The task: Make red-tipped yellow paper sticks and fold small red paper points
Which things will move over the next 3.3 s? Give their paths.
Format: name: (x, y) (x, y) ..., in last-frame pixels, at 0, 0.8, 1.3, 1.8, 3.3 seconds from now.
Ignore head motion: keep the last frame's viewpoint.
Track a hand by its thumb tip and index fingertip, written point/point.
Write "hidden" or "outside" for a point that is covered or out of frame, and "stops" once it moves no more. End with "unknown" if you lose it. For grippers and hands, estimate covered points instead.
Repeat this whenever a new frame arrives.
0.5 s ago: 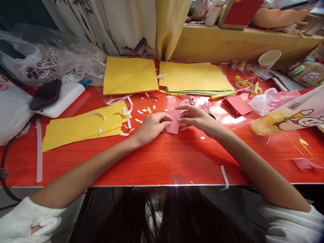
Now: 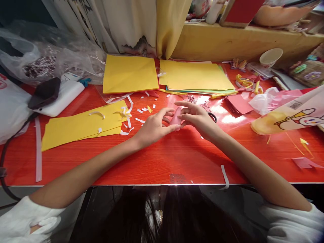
small pinkish-red paper square: (176, 119) (177, 119) (173, 122) (175, 125) (176, 128)
left hand: (181, 126)/(177, 111) (170, 118)/(171, 109) (169, 114)/(172, 107) (173, 116)/(178, 111) (172, 113)/(174, 117)
right hand: (180, 117)/(175, 104) (182, 108)/(177, 97) (177, 115)/(176, 121) (179, 112)/(175, 118) (177, 114)/(179, 122)

